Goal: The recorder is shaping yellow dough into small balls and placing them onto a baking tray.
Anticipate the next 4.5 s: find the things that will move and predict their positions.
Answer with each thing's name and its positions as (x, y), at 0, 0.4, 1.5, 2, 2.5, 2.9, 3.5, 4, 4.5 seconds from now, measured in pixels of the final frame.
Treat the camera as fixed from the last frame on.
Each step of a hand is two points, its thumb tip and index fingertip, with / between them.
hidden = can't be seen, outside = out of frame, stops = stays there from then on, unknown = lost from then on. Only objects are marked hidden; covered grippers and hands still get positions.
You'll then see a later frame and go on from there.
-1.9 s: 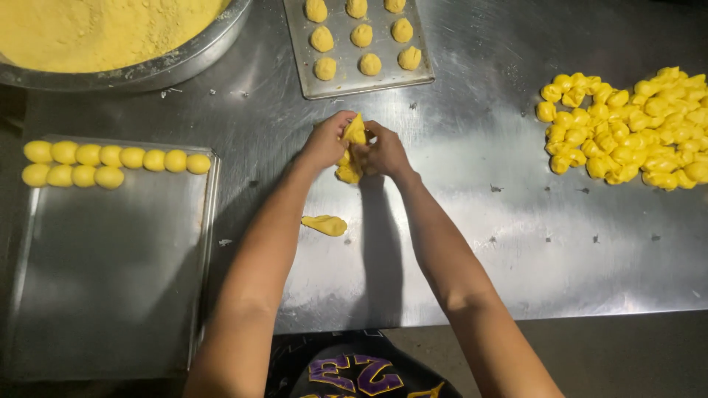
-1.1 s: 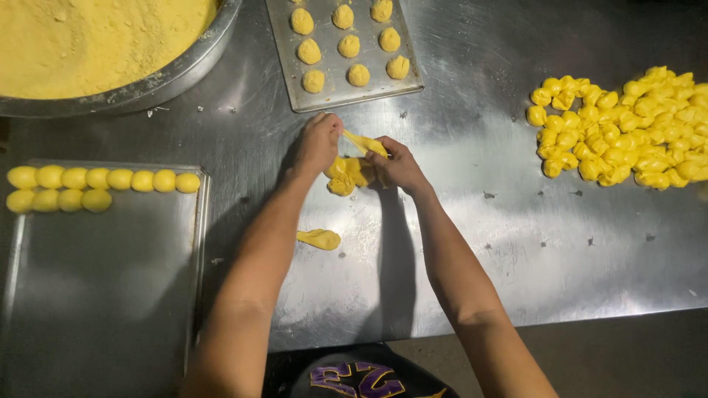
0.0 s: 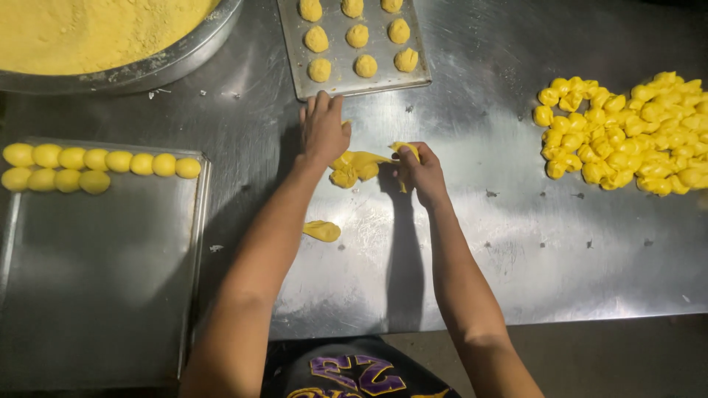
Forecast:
yellow dough lump: (347, 166) (332, 157) stops
small yellow dough piece: hidden hidden (274, 242) (252, 292) hidden hidden hidden hidden (283, 261)
left hand: (344, 126)/(338, 93) (378, 161)/(381, 151) (291, 263)/(262, 238) (256, 293)/(251, 283) (294, 283)/(291, 274) (250, 257)/(247, 252) (236, 265)/(234, 257) (267, 300)/(266, 290) (281, 262)/(275, 256)
right hand: (404, 147)/(401, 150) (394, 140)/(387, 140) (346, 291)/(336, 273) (387, 290)/(385, 272) (363, 282)/(363, 266) (390, 261)/(390, 250) (391, 258)/(390, 246) (371, 298)/(367, 289) (351, 272)/(349, 261)

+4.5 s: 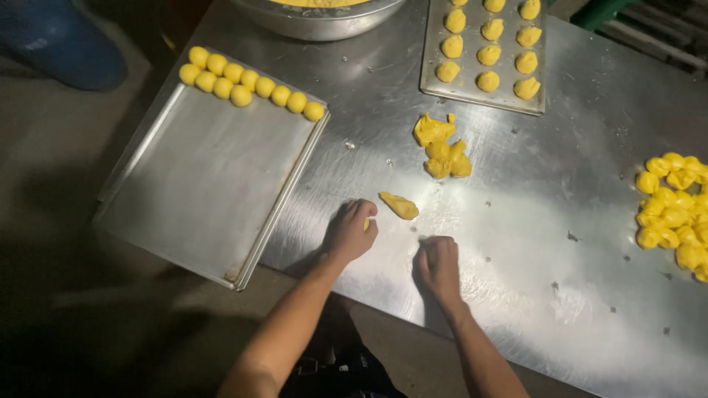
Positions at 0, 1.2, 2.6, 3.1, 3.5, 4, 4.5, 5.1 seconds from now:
small yellow dough piece: (400, 206) (400, 206) (400, 206) (400, 206) (422, 219) (350, 246) hidden hidden
small yellow dough piece: (366, 223) (279, 176) (282, 108) stops
small yellow dough piece: hidden (384, 230) (298, 117) stops
small yellow dough piece: hidden hidden hidden (463, 178) (488, 275) (478, 295) hidden hidden
left hand: (370, 219)/(368, 211) (294, 193)/(292, 168) (248, 118)/(249, 91) (310, 267)/(311, 248) (424, 236)/(410, 210) (352, 248)/(352, 239) (386, 251)/(388, 241) (398, 214)/(401, 207)
right hand: (423, 255)/(426, 243) (378, 237)/(398, 225) (317, 139)/(334, 122) (461, 192)/(481, 169) (483, 281)/(485, 267) (469, 295)/(476, 281) (439, 276)/(443, 267) (437, 238)/(441, 226)

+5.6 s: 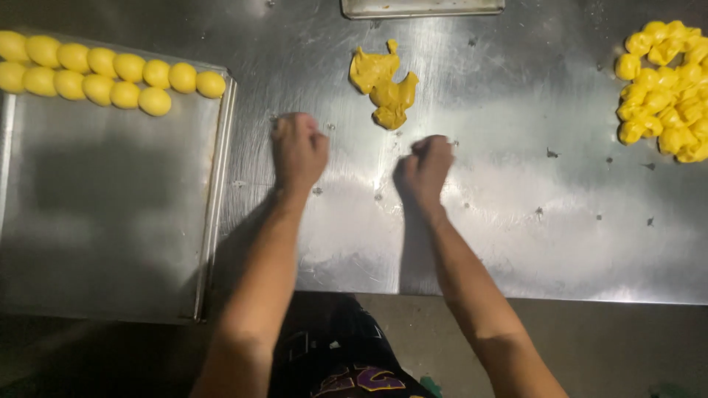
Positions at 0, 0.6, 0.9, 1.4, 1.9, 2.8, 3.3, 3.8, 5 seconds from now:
yellow dough lump: (383, 84) (383, 84) (383, 84) (383, 84) (383, 84) (383, 84) (384, 108) (413, 124) (416, 114)
small yellow dough piece: hidden hidden (323, 202) (203, 144) (184, 110) (223, 135) stops
small yellow dough piece: hidden hidden hidden (230, 174) (171, 109) (249, 139) stops
small yellow dough piece: hidden hidden hidden hidden hidden (411, 146) (395, 156) (423, 177) (485, 297)
left hand: (318, 142)/(315, 135) (323, 167)/(320, 156) (333, 207)/(316, 182) (210, 156)/(203, 130) (191, 123)/(180, 100) (183, 236)/(173, 219) (321, 315)/(320, 299) (324, 303)/(322, 285) (422, 145)/(456, 103)
right hand: (411, 166)/(416, 154) (410, 190)/(416, 177) (403, 230)/(406, 205) (262, 180)/(267, 163) (215, 131)/(222, 110) (420, 144)/(458, 110) (392, 165)/(406, 161) (433, 185)/(433, 186) (492, 288)/(481, 282)

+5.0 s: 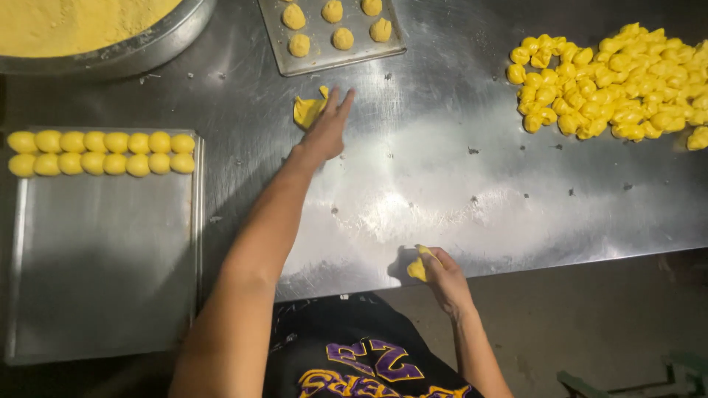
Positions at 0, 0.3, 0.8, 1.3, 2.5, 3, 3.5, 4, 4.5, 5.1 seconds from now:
yellow dough lump: (310, 112) (308, 83) stops
small yellow dough piece: hidden hidden hidden (289, 228) hidden hidden (264, 228) hidden hidden hidden
small yellow dough piece: (419, 265) (381, 216) (321, 227) (331, 227) (309, 256) (339, 225) (365, 198) hidden hidden hidden
left hand: (333, 141)/(352, 99) (370, 217)/(361, 190) (315, 241)/(303, 221) (310, 245)/(294, 212) (302, 266)/(301, 260) (308, 269)/(303, 264) (267, 232)/(256, 212) (282, 188)/(268, 178) (239, 198)/(238, 189) (277, 197)/(278, 188)
right hand: (422, 255)/(414, 253) (380, 232)/(385, 206) (333, 240)/(326, 212) (334, 238)/(334, 218) (311, 265)/(314, 255) (313, 261)/(318, 261) (361, 198)/(364, 192) (350, 182)/(353, 174) (369, 200)/(365, 188) (313, 206)/(308, 194)

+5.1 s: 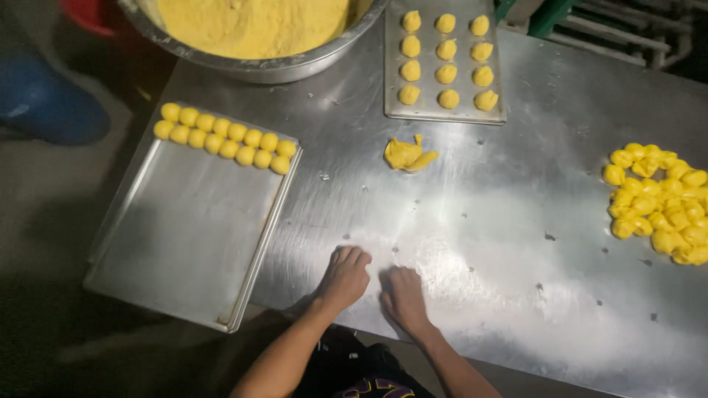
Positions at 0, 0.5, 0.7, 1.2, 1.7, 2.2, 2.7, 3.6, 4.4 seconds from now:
small yellow dough piece: hidden hidden hidden hidden hidden hidden (349, 274) (180, 167) (187, 165)
left hand: (362, 272)/(366, 264) (353, 233)/(350, 227) (358, 284)/(361, 275) (387, 230)/(386, 225) (377, 212)/(375, 207) (360, 268)/(362, 259) (355, 284)/(349, 259) (178, 173)/(165, 145) (175, 180)/(162, 159)
right hand: (390, 291)/(390, 278) (411, 260)/(414, 249) (407, 298)/(406, 284) (409, 254)/(411, 243) (428, 230)/(432, 222) (424, 294)/(420, 280) (423, 312)/(427, 284) (197, 183)/(198, 161) (303, 218)/(318, 205)

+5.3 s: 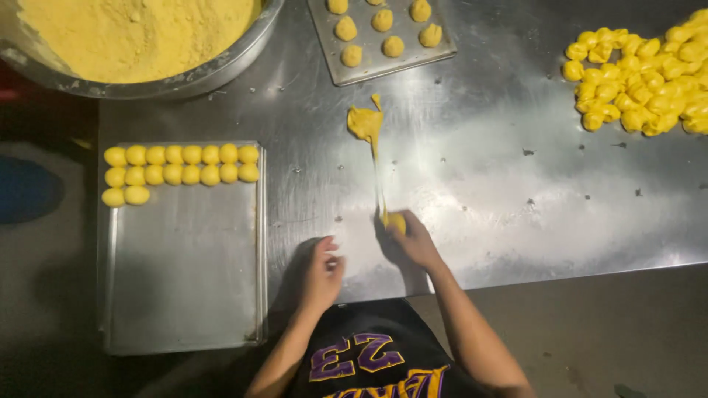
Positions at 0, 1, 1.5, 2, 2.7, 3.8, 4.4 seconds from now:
yellow dough lump: (365, 123) (361, 171) (282, 234) (274, 275) (315, 217) hidden hidden
small yellow dough piece: (395, 223) (473, 150) stops
left hand: (338, 256)/(329, 237) (350, 169)/(349, 154) (257, 285)/(253, 255) (262, 343)/(238, 299) (304, 272)/(304, 273) (313, 281)/(319, 238) (332, 278)/(331, 269)
right hand: (390, 225)/(391, 217) (377, 185)/(382, 143) (297, 244)/(285, 246) (282, 269)/(273, 272) (331, 210)/(314, 202) (324, 257)/(321, 244) (339, 265)/(351, 261)

